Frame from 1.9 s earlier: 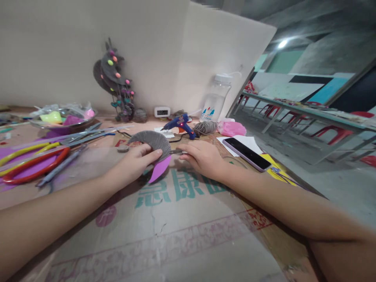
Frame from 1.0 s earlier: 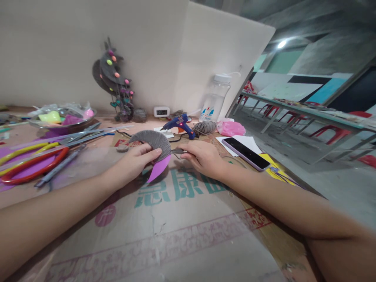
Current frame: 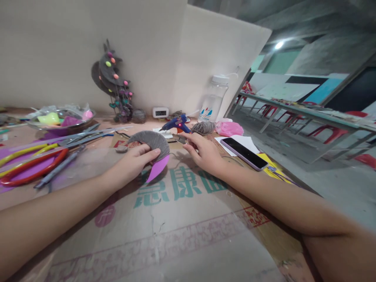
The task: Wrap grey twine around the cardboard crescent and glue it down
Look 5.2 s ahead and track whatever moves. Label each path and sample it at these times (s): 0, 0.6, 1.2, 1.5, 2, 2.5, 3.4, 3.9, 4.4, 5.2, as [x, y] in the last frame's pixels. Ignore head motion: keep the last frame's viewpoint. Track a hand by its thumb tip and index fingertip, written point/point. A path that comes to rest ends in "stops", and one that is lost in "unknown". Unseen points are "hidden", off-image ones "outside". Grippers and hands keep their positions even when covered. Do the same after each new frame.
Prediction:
blue hot glue gun: [177, 123] [177, 123] [177, 123] [177, 123] [177, 123] [177, 123] [179, 119] [199, 120] [192, 153] [193, 156]
left hand: [164, 150]/[160, 158] [164, 154]/[156, 164] [168, 157]/[167, 153] [167, 154]/[171, 155] [161, 143]/[164, 148] [161, 146]/[158, 152] [161, 150]/[156, 155] [159, 144]/[155, 150] [157, 143]/[153, 149] [154, 141]/[150, 148]
right hand: [185, 145]/[180, 135] [172, 157]/[170, 159] [175, 160]/[173, 159] [170, 168]/[168, 163] [176, 151]/[175, 149] [182, 140]/[182, 141] [177, 128]/[180, 125] [191, 129]/[189, 132] [186, 161]/[188, 161] [185, 164]/[186, 159]

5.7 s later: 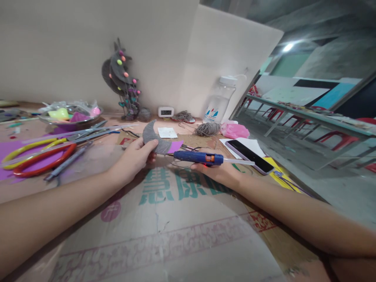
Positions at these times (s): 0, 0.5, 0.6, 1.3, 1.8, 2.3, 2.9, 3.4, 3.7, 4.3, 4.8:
blue hot glue gun: [198, 157] [198, 158] [198, 158] [200, 154] [201, 152] [201, 150] [201, 150] [202, 145] [210, 132] [181, 124] [182, 124]
right hand: [190, 165]/[189, 158] [190, 166]/[189, 160] [190, 166]/[191, 161] [192, 160]/[193, 159] [193, 157]/[194, 156] [193, 157]/[194, 156] [193, 156]/[194, 155] [196, 150]/[197, 151] [205, 136]/[201, 149] [178, 130]/[181, 130] [195, 131]/[190, 131]

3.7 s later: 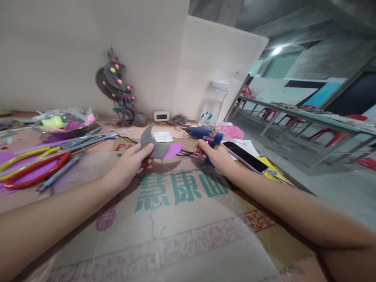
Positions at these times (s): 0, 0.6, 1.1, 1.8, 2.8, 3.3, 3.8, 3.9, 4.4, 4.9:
purple crescent wrapped in grey twine: [155, 148] [157, 148] [156, 147] [159, 150] [161, 152] [162, 152] [160, 152] stops
blue hot glue gun: [203, 136] [175, 128] stops
left hand: [157, 146]/[152, 155] [159, 145]/[154, 156] [159, 144]/[155, 153] [159, 152]/[156, 136] [170, 164]/[159, 156] [169, 164]/[159, 157] [163, 160]/[159, 150] [160, 158]/[160, 148] [158, 155]/[162, 144] [156, 145]/[155, 148]
right hand: [199, 140]/[196, 152] [173, 134]/[177, 134] [189, 134]/[184, 135] [170, 169]/[170, 169] [182, 147]/[181, 152] [182, 147]/[181, 153] [180, 153]/[180, 159] [179, 155]/[180, 161] [177, 157]/[180, 164] [183, 149]/[185, 157]

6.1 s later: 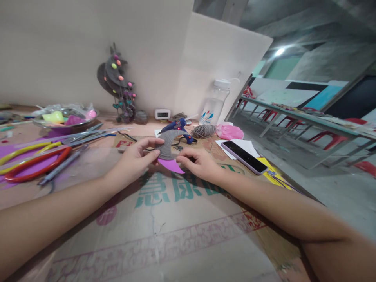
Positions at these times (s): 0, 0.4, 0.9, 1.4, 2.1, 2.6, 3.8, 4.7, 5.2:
right hand: [178, 158]/[179, 164] [178, 157]/[179, 163] [179, 156]/[182, 164] [182, 149]/[175, 140] [197, 132]/[194, 131] [175, 156]/[169, 152] [174, 155]/[173, 158] stops

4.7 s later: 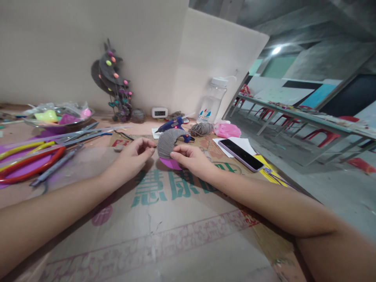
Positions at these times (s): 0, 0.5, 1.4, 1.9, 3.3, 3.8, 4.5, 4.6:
left hand: [158, 147]/[157, 147] [159, 148]/[162, 137] [161, 156]/[168, 149] [158, 156]/[168, 149] [152, 146]/[153, 144] [159, 147]/[160, 142] [165, 162]/[169, 150] [164, 161]/[168, 150]

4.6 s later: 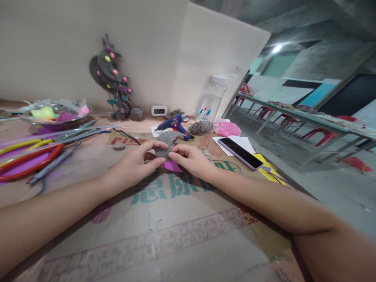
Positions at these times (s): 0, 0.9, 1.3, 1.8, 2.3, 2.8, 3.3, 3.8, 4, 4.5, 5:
left hand: [164, 159]/[168, 148] [163, 154]/[164, 144] [163, 152]/[163, 143] [162, 152]/[163, 143] [162, 152]/[163, 143] [162, 153]/[164, 144] [163, 155]/[164, 144] [162, 157]/[165, 142] [162, 157]/[165, 143] [160, 150]/[159, 134] [160, 147]/[159, 133]
right hand: [169, 155]/[170, 160] [170, 154]/[171, 160] [172, 148]/[168, 149] [176, 145]/[175, 148] [169, 153]/[167, 149] [171, 153]/[169, 154] [170, 154]/[167, 153] [170, 156]/[168, 154] [170, 156]/[169, 155] [173, 147]/[175, 151] [172, 149]/[173, 152]

